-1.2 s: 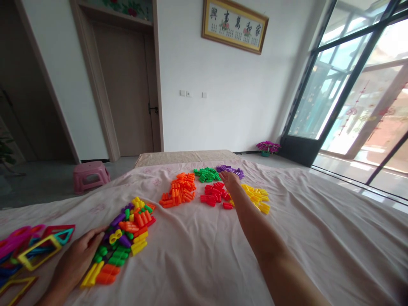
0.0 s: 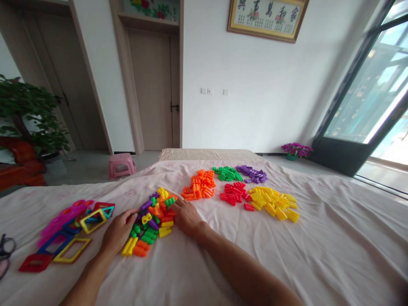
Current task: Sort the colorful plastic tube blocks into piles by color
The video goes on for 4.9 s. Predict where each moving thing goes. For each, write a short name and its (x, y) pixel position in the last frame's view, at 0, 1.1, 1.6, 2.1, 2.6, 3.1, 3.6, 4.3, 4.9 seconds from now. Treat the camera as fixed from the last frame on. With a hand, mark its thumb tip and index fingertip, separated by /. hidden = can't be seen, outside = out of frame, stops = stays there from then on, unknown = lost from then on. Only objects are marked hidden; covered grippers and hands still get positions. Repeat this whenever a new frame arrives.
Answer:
green tube block: (170, 202) (170, 206) (207, 179) (219, 176) hidden hidden hidden hidden hidden
red tube block: (170, 213) (170, 213) (170, 213) (170, 213) (173, 212) (184, 205) (228, 186) hidden hidden
right hand: (173, 215)/(168, 211) (175, 209)/(167, 202) (206, 181)/(206, 182) (220, 178)/(218, 175) (176, 215)/(167, 211) (184, 208)/(181, 201) (227, 188)/(227, 182) (170, 223)/(169, 218) (192, 198)/(192, 198)

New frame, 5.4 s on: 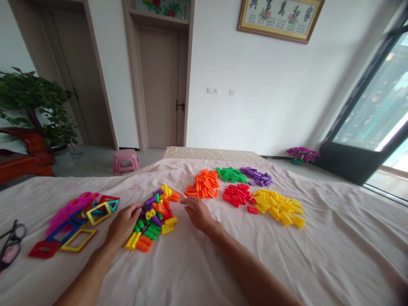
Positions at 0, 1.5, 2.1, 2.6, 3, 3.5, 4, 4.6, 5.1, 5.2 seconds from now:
red tube block: (168, 214) (231, 184) hidden hidden hidden hidden hidden hidden hidden hidden
orange tube block: hidden (178, 204) (178, 204) (187, 204) (203, 191) hidden hidden hidden hidden hidden
yellow tube block: (171, 221) (171, 221) (171, 221) (171, 221) (171, 221) (173, 229) (219, 190) hidden hidden hidden
yellow tube block: (168, 229) (168, 229) (168, 229) (168, 229) (168, 229) (168, 229) (168, 229) (168, 229) (168, 229) (186, 221)
left hand: (140, 208)/(144, 207) (141, 209)/(145, 206) (141, 208)/(145, 205) (141, 208)/(145, 206) (142, 208)/(146, 207) (142, 209)/(145, 207) (141, 209)/(144, 207) (154, 235)/(155, 208) (175, 218)/(171, 204) (171, 211)/(168, 201)
right hand: (187, 208)/(179, 203) (230, 186)/(235, 180) (184, 211)/(179, 196) (185, 209)/(184, 197) (202, 194)/(201, 182) (169, 239)/(164, 226) (211, 191)/(213, 185) (253, 186)/(254, 177) (189, 216)/(186, 215) (185, 225)/(185, 217)

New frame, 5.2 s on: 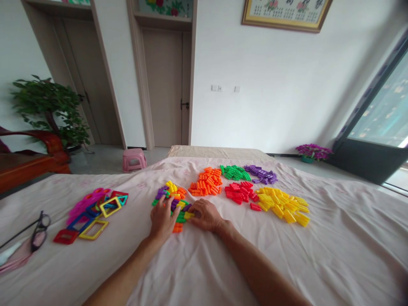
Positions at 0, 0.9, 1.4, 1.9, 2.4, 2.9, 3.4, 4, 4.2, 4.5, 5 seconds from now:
yellow tube block: (189, 216) (205, 196) (239, 188) hidden hidden hidden hidden hidden hidden hidden hidden
green tube block: hidden (191, 209) (191, 209) (191, 209) (193, 208) (195, 212) (219, 181) (224, 171) hidden hidden hidden
left hand: (176, 206)/(172, 197) (152, 208)/(152, 201) stops
right hand: (189, 220)/(188, 213) (204, 201)/(202, 195) (240, 191)/(240, 185) (221, 194)/(219, 193) (191, 214)/(193, 206) (193, 217)/(192, 211) (219, 180)/(219, 181) (226, 176)/(222, 168) (225, 177)/(223, 171) (229, 175)/(227, 170) (186, 206)/(184, 201)

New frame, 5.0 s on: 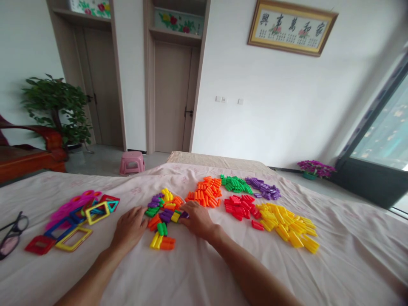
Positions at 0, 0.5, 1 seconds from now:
purple tube block: (184, 216) (198, 206) hidden
right hand: (181, 218)/(179, 211) (191, 208)/(193, 205) (253, 183)/(255, 182)

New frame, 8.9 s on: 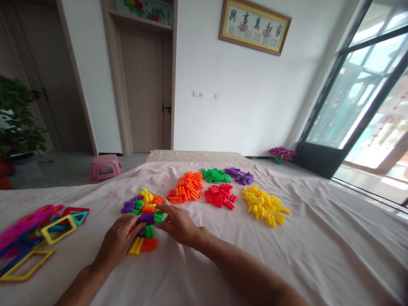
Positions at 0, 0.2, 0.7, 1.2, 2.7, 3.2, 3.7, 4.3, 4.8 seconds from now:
wide purple tube block: (147, 218) (155, 222) (234, 179) hidden hidden hidden hidden hidden hidden
green tube block: (156, 220) (156, 220) (156, 220) (156, 220) (172, 199) (210, 179) hidden hidden hidden
small green tube block: (158, 213) (158, 213) (158, 213) (158, 213) (158, 213) (158, 213) (158, 212) (185, 185) hidden
left hand: (144, 225)/(143, 220) (145, 228)/(145, 221) (124, 214)/(125, 209) (129, 215)/(130, 207) (116, 221)/(121, 217) (119, 221)/(123, 217) stops
right hand: (157, 226)/(155, 210) (160, 219)/(156, 217) (230, 175)/(229, 175) (198, 200)/(194, 193) (177, 200)/(175, 206) (208, 174)/(208, 174) (161, 213)/(159, 210) (185, 190)/(186, 190) (212, 181)/(214, 177)

